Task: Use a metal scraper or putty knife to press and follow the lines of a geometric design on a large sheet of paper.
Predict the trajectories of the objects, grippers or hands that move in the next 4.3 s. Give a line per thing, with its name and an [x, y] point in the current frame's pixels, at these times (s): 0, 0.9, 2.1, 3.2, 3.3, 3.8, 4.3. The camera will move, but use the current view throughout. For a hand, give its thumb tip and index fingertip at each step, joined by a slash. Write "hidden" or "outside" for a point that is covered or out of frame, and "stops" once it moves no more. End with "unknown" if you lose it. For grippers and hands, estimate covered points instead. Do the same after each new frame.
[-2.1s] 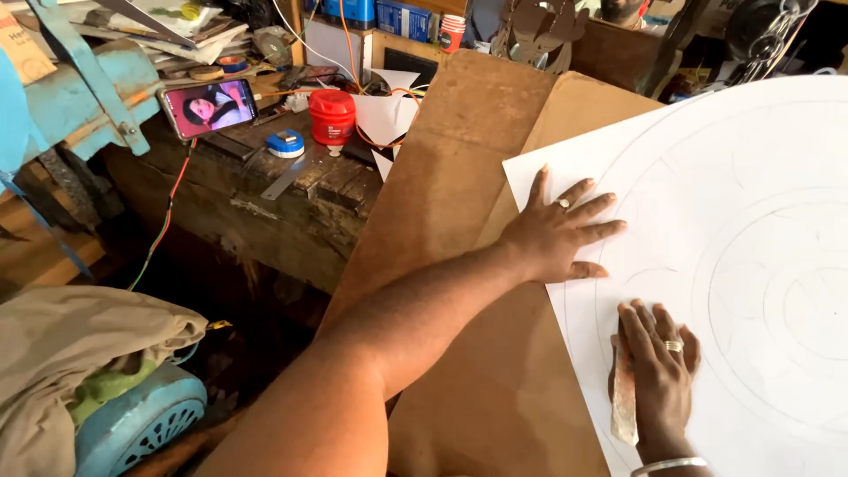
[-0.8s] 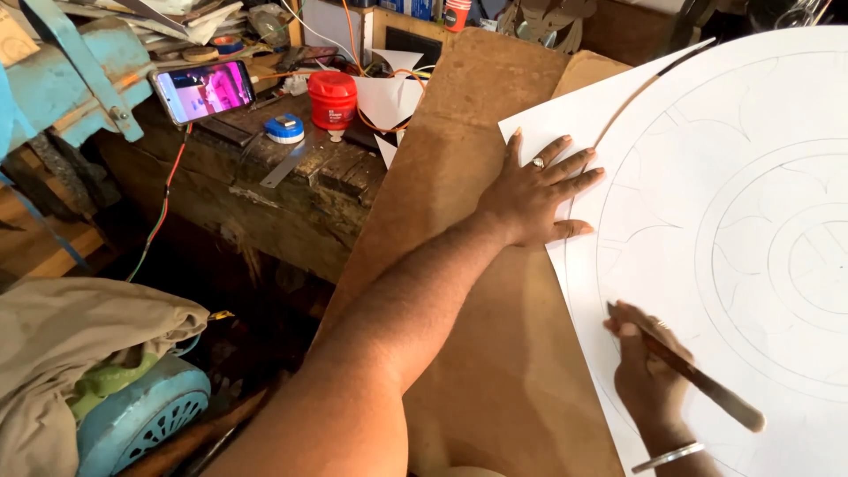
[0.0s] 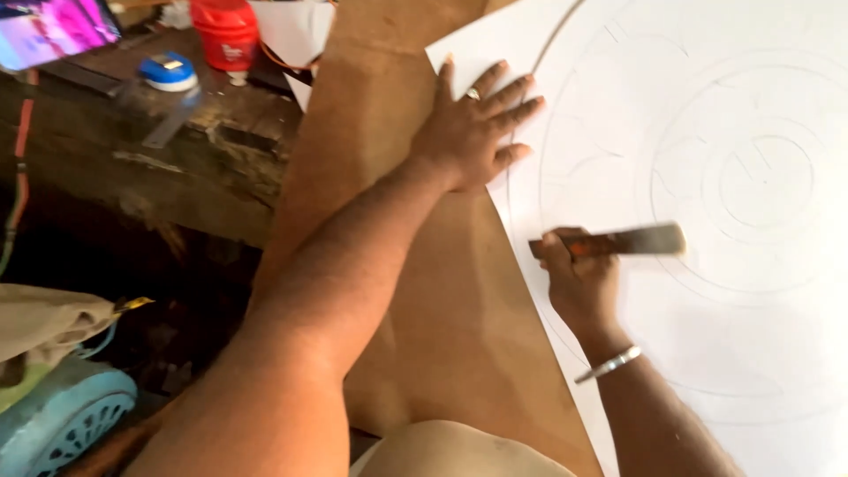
metal scraper knife: [610, 244] [586, 181] [568, 172] [565, 183] [565, 183] [564, 196] [565, 207]
right hand: [550, 238]/[546, 242] [528, 191]/[526, 197] [515, 195]/[516, 211] [515, 209]/[515, 218] [515, 211]/[515, 222] [514, 221]/[515, 233] [514, 233]/[517, 243]

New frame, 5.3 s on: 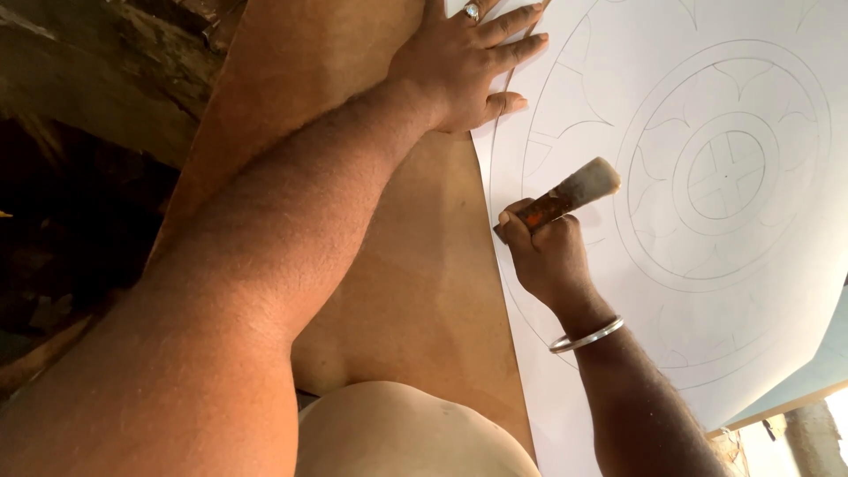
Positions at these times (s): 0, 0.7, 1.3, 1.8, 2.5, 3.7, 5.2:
metal scraper knife: [558, 200] [559, 219] [560, 228] [562, 234] [597, 289] [606, 297] [607, 225]
triangular white paper offcut: [485, 136] [485, 136] [485, 136] [485, 136] outside outside [291, 12]
left hand: [521, 105]/[539, 41] [519, 106]/[538, 42] [519, 103]/[539, 38] [520, 105]/[539, 40] [518, 119]/[534, 53] outside [541, 173]/[570, 107]
right hand: [503, 218]/[505, 230] [504, 233]/[504, 241] [504, 241]/[505, 249] [509, 244]/[505, 252] [539, 263]/[534, 259] [556, 268]/[553, 267] [550, 203]/[544, 202]

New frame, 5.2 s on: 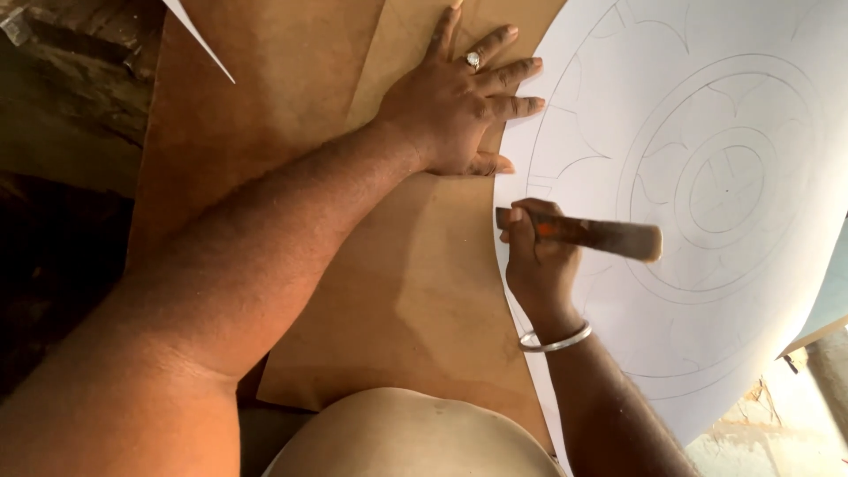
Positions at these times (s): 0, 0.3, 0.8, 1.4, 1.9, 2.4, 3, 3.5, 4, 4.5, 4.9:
metal scraper knife: [580, 232] [575, 227] [579, 220] [577, 211] [546, 213] [544, 215] [577, 207] [568, 204] [564, 197] [563, 199] [560, 204]
right hand: [518, 211]/[513, 209] [514, 210]/[509, 210] [514, 205]/[510, 207] [515, 199]/[511, 202] [502, 205]/[501, 209] [496, 210]/[493, 213] [510, 198]/[504, 205] [504, 196]/[498, 204] [501, 195]/[494, 205] [499, 200]/[492, 211] [497, 206]/[490, 217]

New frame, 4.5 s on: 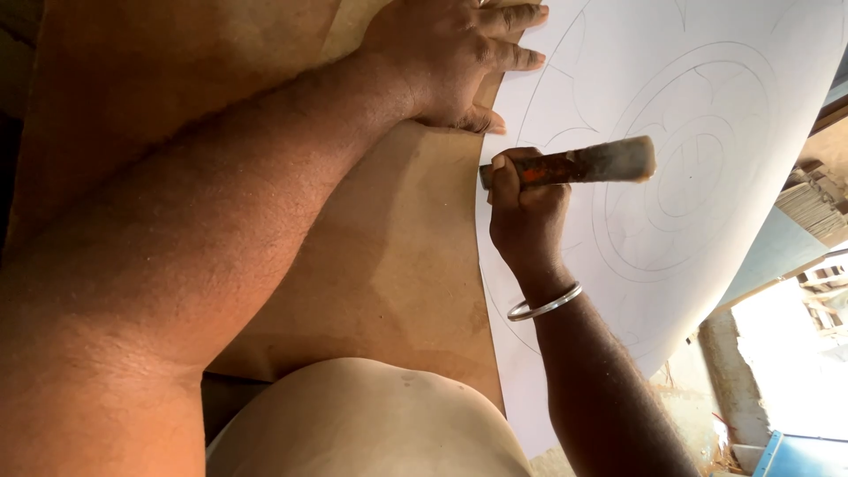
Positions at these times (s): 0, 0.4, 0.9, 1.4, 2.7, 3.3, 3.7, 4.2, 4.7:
metal scraper knife: [570, 167] [567, 172] [563, 180] [558, 197] [564, 292] [530, 238] [512, 249] [515, 183] [581, 147]
large white paper sheet with circular design: [688, 174] [688, 174] [688, 174] [688, 174] [665, 168] [624, 142] [682, 107] [735, 98] [706, 105]
left hand: [498, 140]/[535, 55] [495, 139]/[534, 55] [494, 138]/[534, 56] [494, 138]/[533, 55] [470, 184]/[514, 94] [419, 272]/[459, 223] [426, 279]/[440, 248] outside [508, 18]/outside
right hand: [502, 161]/[492, 173] [499, 167]/[490, 179] [496, 175]/[488, 189] [492, 193]/[486, 205] [536, 264]/[542, 251] [521, 237]/[530, 217] [528, 223]/[532, 182] [539, 165]/[560, 116] [522, 108]/[510, 98]

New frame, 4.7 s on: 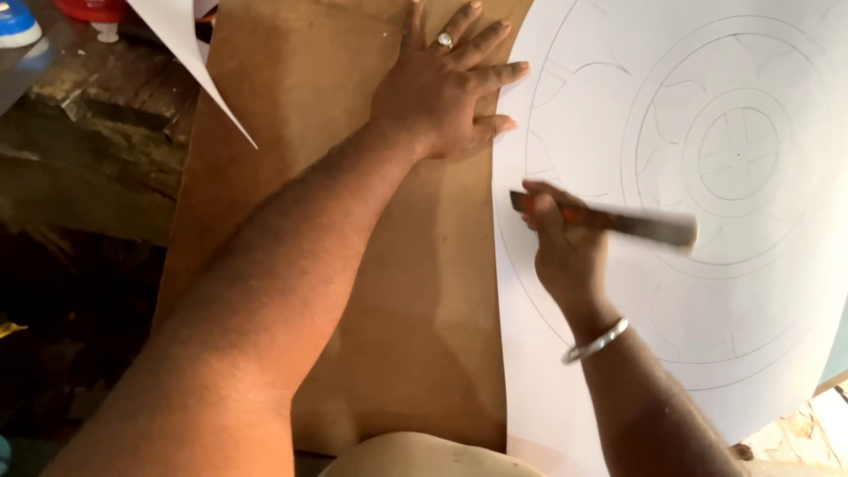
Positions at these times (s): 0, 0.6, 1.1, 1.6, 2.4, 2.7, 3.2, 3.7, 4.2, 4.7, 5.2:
metal scraper knife: [604, 220] [581, 142] [574, 135] [570, 132] [565, 139] [563, 143] [559, 154] [558, 167] [558, 177] [558, 189] [558, 200]
left hand: [508, 132]/[518, 69] [503, 130]/[508, 62] [504, 130]/[510, 65] [504, 128]/[506, 60] [502, 126]/[503, 58] [503, 126]/[502, 58] [500, 127]/[498, 61] stops
right hand: [539, 197]/[527, 189] [515, 150]/[510, 163] [511, 149]/[509, 165] [508, 152]/[503, 170] [504, 161]/[500, 178] [507, 170]/[502, 186] [504, 183]/[500, 198] [504, 194]/[501, 210] [503, 205]/[502, 214] [503, 215]/[503, 223] [504, 224]/[504, 235]

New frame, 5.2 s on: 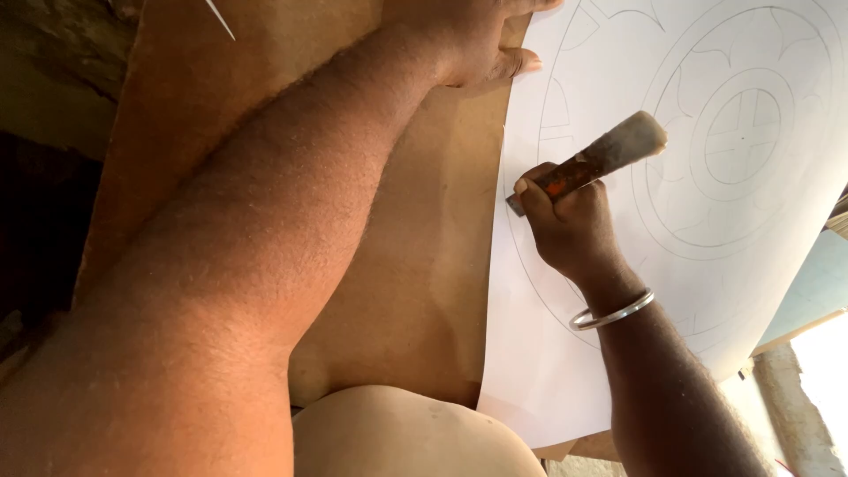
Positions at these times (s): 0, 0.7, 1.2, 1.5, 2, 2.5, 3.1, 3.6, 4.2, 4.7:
metal scraper knife: [587, 166] [584, 180] [587, 191] [586, 198] [584, 208] [583, 214] [608, 242] [581, 233] [585, 234] [573, 229]
large white paper sheet with circular design: [742, 136] [742, 136] [742, 136] [742, 136] [742, 136] [742, 136] [742, 136] [692, 96] [747, 85] [703, 79]
thin paper sliver: hidden hidden hidden hidden hidden hidden hidden hidden [517, 177] [546, 180]
left hand: [539, 67]/outside [539, 62]/outside [537, 59]/[497, 22] [537, 60]/[493, 23] [537, 60]/[492, 21] [534, 60]/[490, 22] [502, 104]/[525, 25] [482, 193]/[485, 161] [487, 197]/[487, 178] [504, 183]/[507, 184]
right hand: [523, 184]/[518, 196] [521, 199]/[518, 209] [524, 209]/[522, 219] [524, 215]/[523, 224] [527, 223]/[526, 233] [527, 230]/[526, 240] [541, 232]/[533, 242] [521, 215]/[517, 214] [552, 207]/[551, 191] [556, 231]/[566, 212]

